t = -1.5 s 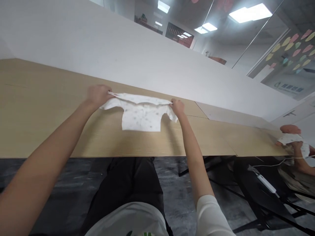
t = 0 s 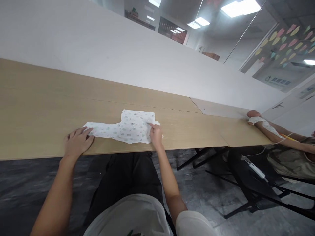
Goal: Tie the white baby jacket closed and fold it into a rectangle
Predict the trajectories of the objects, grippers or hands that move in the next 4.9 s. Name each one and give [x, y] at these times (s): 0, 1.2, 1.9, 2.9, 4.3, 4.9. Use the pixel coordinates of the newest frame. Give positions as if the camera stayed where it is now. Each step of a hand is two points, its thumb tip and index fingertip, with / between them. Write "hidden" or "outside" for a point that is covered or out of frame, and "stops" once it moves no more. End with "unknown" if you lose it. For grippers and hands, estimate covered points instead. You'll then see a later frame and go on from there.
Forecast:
left hand: [92, 133]/[91, 128] [93, 133]/[91, 129] [92, 133]/[88, 125] [78, 129]/[75, 124] [120, 139]/[125, 137] [117, 138]/[123, 137]
right hand: [152, 129]/[148, 125] [136, 136]/[131, 130] [120, 134]/[118, 130] unknown

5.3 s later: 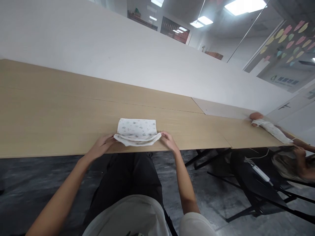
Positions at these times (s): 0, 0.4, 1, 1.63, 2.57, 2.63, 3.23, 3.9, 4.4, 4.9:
white patterned baby jacket: [137, 132] [136, 130] [137, 123] [137, 123] [138, 123] [138, 123] [139, 123] [138, 125] [138, 119] [138, 138]
left hand: [118, 137]/[122, 134] [121, 125]/[116, 118] [122, 119]/[121, 115] [120, 120]/[121, 116] [121, 120]/[121, 119] [120, 120]/[120, 119] [126, 116]/[126, 114] [123, 116]/[123, 116] [108, 95]/[106, 91] [122, 120]/[114, 122]
right hand: [159, 136]/[156, 136] [153, 126]/[153, 123] [156, 123]/[154, 120] [156, 123]/[153, 122] [155, 123]/[155, 124] [155, 123]/[155, 124] [153, 119]/[153, 117] [155, 119]/[154, 119] [169, 107]/[171, 108] unknown

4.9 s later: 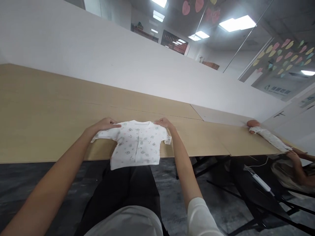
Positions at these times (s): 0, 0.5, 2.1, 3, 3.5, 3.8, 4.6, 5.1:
white patterned baby jacket: [137, 144] [133, 140] [141, 137] stops
left hand: [122, 125]/[114, 126] [109, 121]/[104, 120] [103, 121]/[98, 120] [141, 125]/[141, 125] [141, 125]/[140, 126] [140, 124]/[141, 125] [142, 126]/[144, 127] [142, 131]/[141, 131]

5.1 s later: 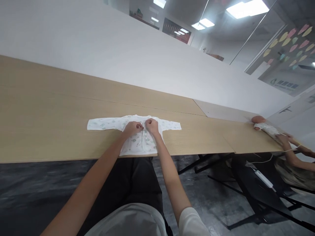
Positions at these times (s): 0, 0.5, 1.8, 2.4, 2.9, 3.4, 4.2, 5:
left hand: [143, 128]/[142, 128] [141, 128]/[141, 130] [142, 127]/[142, 129] [141, 137]/[141, 138] [141, 137]/[138, 140] [142, 136]/[141, 138] unknown
right hand: [147, 123]/[145, 123] [145, 129]/[143, 129] [144, 130]/[142, 124] [144, 137]/[143, 139] [145, 137]/[144, 138] [145, 136]/[144, 138] [146, 133]/[145, 134] [143, 122]/[143, 120]

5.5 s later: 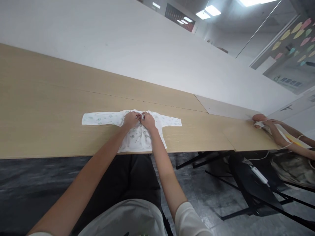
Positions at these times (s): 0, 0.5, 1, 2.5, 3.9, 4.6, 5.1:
left hand: [140, 116]/[140, 117] [142, 117]/[141, 117] [141, 116]/[142, 117] [140, 115]/[141, 117] [140, 121]/[141, 124] stops
right hand: [141, 118]/[141, 115] [146, 117]/[144, 114] [146, 116]/[143, 114] [143, 117]/[142, 115] [142, 124]/[144, 124] [145, 123]/[145, 120] [144, 124]/[143, 121]

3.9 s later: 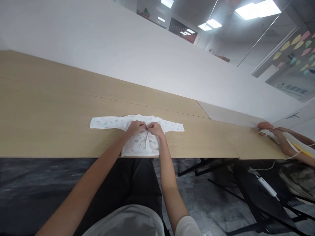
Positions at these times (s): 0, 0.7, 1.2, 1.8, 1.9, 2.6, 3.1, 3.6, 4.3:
left hand: [144, 125]/[145, 129] [147, 126]/[147, 128] [146, 127]/[147, 129] [145, 127]/[145, 127] [144, 128]/[146, 124] [143, 124]/[145, 123] [147, 136]/[147, 137] [147, 136]/[147, 136] [146, 136]/[146, 134]
right hand: [145, 128]/[148, 128] [148, 128]/[149, 124] [147, 129]/[147, 125] [148, 128]/[149, 124] [148, 128]/[149, 125] [142, 137]/[147, 138] [149, 136]/[149, 139] [149, 136]/[147, 132] [147, 137]/[144, 132]

